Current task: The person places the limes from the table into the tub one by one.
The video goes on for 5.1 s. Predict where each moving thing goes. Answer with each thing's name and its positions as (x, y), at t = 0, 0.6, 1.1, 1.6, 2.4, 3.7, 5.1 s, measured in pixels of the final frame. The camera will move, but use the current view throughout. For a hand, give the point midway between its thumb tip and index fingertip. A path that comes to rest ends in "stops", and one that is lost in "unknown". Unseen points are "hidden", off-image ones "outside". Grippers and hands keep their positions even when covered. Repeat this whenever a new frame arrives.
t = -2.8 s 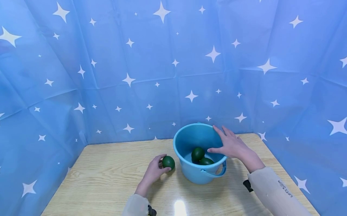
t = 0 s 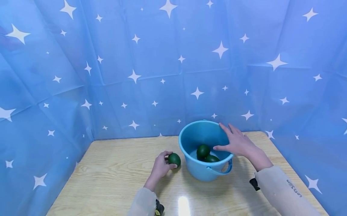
dark green lime: (174, 161) (175, 161) (174, 161) (173, 160) (170, 159) (169, 155) (166, 151)
left hand: (179, 159) (180, 159) (179, 159) (177, 158) (175, 157) (173, 153) (169, 150)

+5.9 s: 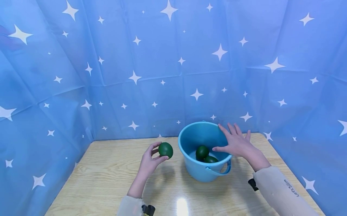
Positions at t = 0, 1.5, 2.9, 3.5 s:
dark green lime: (165, 151) (168, 148) (170, 145) (172, 144)
left hand: (169, 150) (171, 148) (174, 144) (176, 144)

